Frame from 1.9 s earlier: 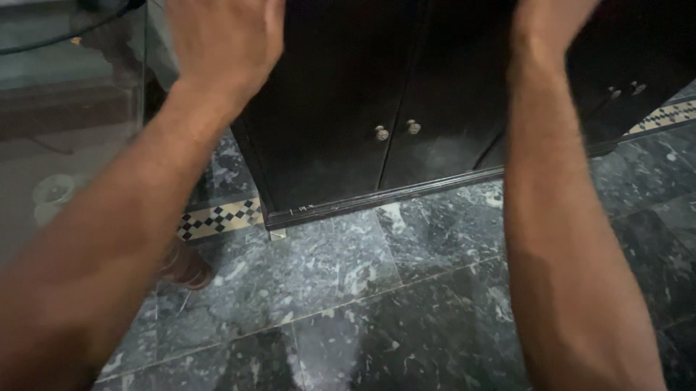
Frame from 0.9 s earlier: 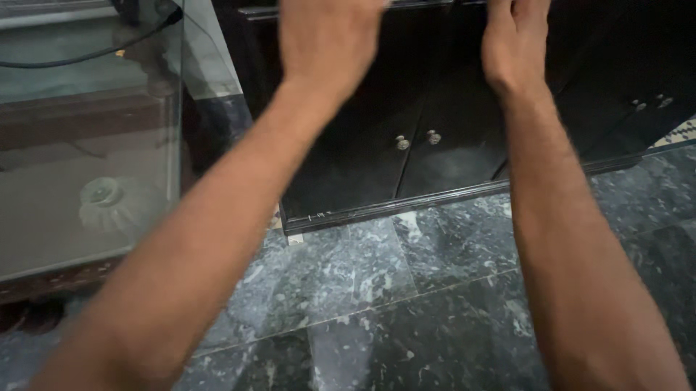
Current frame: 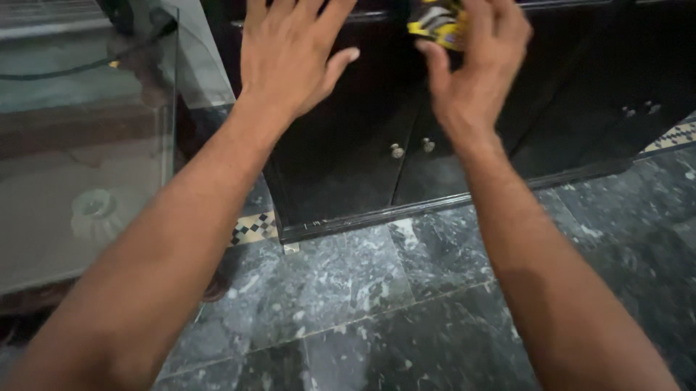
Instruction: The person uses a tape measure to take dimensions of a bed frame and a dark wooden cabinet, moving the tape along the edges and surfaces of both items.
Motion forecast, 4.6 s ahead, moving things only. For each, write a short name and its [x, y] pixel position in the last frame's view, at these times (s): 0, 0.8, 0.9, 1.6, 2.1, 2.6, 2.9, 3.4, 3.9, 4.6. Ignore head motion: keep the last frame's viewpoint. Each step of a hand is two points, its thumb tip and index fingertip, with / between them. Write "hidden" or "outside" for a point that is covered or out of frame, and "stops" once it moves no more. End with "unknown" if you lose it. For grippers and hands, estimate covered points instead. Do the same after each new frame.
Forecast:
black and yellow polishing sponge: [440, 22] [533, 8] [562, 7] [525, 10] outside outside outside [500, 30] [587, 42] [540, 62]
left hand: [347, 53]/outside [352, 68]/outside [351, 68]/outside [353, 54]/outside [352, 50]/outside [353, 52]/outside [353, 52]/[369, 2] [353, 58]/outside [355, 59]/outside [361, 58]/outside
right hand: [430, 47]/outside [506, 5]/outside outside [498, 23]/outside [466, 28]/outside [475, 13]/outside [510, 12]/outside [483, 47]/[538, 10] [559, 36]/[599, 32] [508, 67]/[555, 47]

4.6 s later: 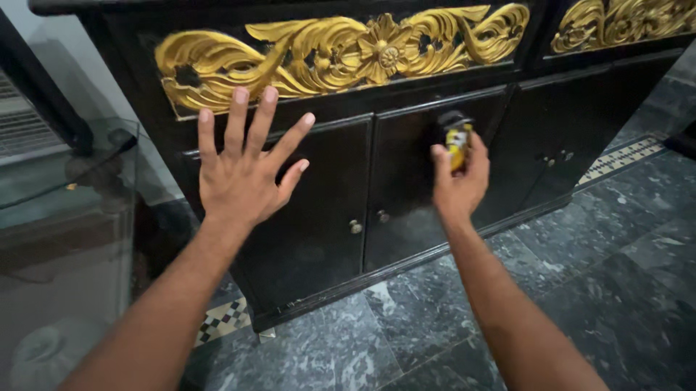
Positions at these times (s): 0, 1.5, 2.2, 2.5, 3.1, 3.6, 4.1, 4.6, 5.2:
black and yellow polishing sponge: [456, 143] [407, 163] [377, 145] [316, 157] [262, 159] [256, 184] [260, 163] [282, 188] [270, 201]
left hand: [304, 161]/[307, 117] [303, 161]/[308, 114] [295, 180]/[297, 128] [281, 209]/[273, 152] [251, 197]/[246, 150] [237, 201]/[219, 155] [257, 183]/[240, 140] [263, 196]/[260, 162] [257, 215]/[246, 153]
right hand: [432, 150]/[464, 131] [398, 176]/[427, 143] [363, 154]/[402, 126] [303, 175]/[333, 132] [267, 181]/[276, 125] [265, 202]/[246, 152] [266, 182]/[251, 128] [299, 202]/[278, 156] [276, 213]/[263, 171]

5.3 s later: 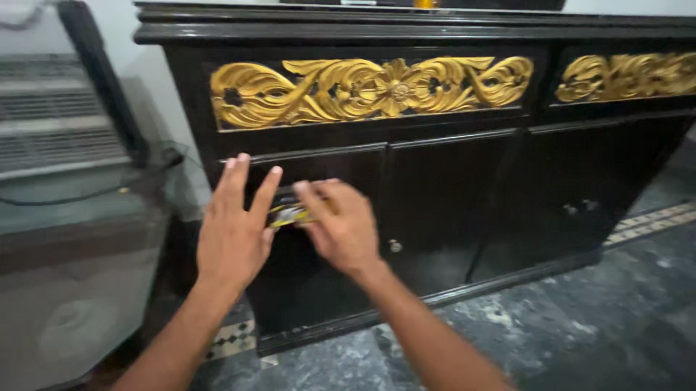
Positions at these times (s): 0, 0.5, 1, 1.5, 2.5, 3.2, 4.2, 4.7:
black and yellow polishing sponge: [294, 210] [263, 185] [312, 172] [256, 207] [355, 175] [338, 183] [351, 174] [238, 201]
left hand: [270, 227]/[271, 165] [259, 229]/[243, 160] [253, 228]/[172, 160] [251, 232]/[167, 167] [252, 230]/[193, 186] [254, 229]/[193, 191] [249, 232]/[189, 188] [245, 234]/[177, 183]
right hand: [304, 223]/[298, 184] [264, 205]/[265, 158] [305, 194]/[318, 149] [266, 225]/[257, 180] [348, 196]/[367, 154] [335, 208]/[343, 165] [342, 190]/[373, 152] [243, 222]/[246, 172]

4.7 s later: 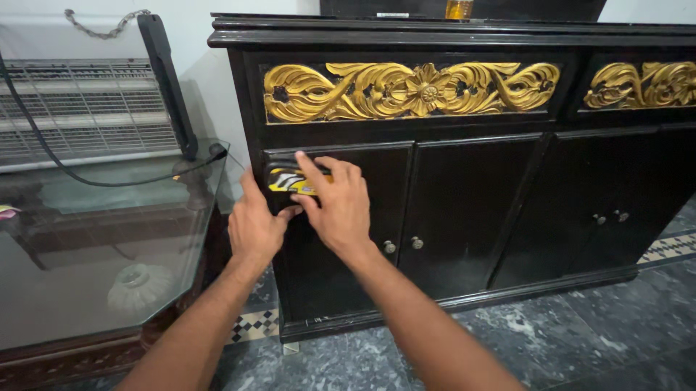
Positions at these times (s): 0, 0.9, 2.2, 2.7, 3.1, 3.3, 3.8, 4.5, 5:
black and yellow polishing sponge: [297, 179] [326, 197] [327, 193] [304, 188] [320, 181] [289, 186] [289, 162] [243, 145] [244, 131]
left hand: [297, 211]/[247, 165] [316, 213]/[324, 181] [314, 209]/[328, 181] [298, 210]/[302, 176] [305, 198]/[317, 168] [285, 209]/[285, 172] [286, 186]/[279, 151] [272, 163]/[228, 142] [277, 148]/[229, 135]
right hand: [299, 198]/[305, 154] [370, 242]/[399, 196] [366, 226]/[398, 179] stops

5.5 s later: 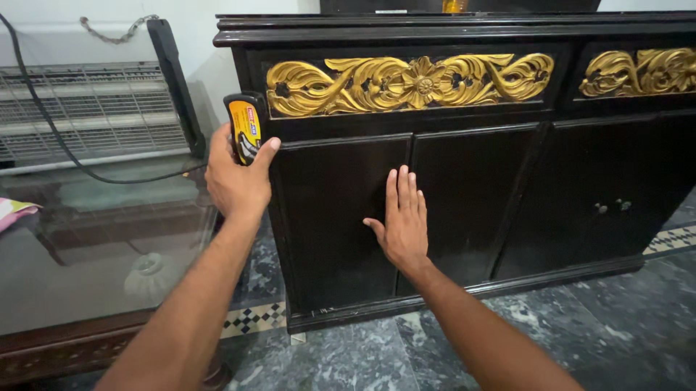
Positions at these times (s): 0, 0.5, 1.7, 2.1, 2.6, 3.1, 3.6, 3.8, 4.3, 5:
black and yellow polishing sponge: [246, 130] [264, 156] [277, 197] [320, 186] [368, 174] [366, 177] [358, 182] [369, 179] [455, 166] [484, 179]
left hand: [276, 146]/[233, 131] [289, 171]/[249, 149] [304, 207]/[261, 191] [319, 211]/[293, 183] [309, 213]/[278, 154] [303, 217]/[283, 159] [308, 216]/[289, 161] stops
right hand: [365, 220]/[395, 172] [366, 220]/[396, 172] [347, 214]/[370, 178] [308, 194]/[342, 174] [354, 184]/[394, 147] [357, 198]/[350, 168] [355, 204]/[349, 169] [361, 206]/[360, 170] [434, 184]/[465, 155] [463, 190]/[502, 169]

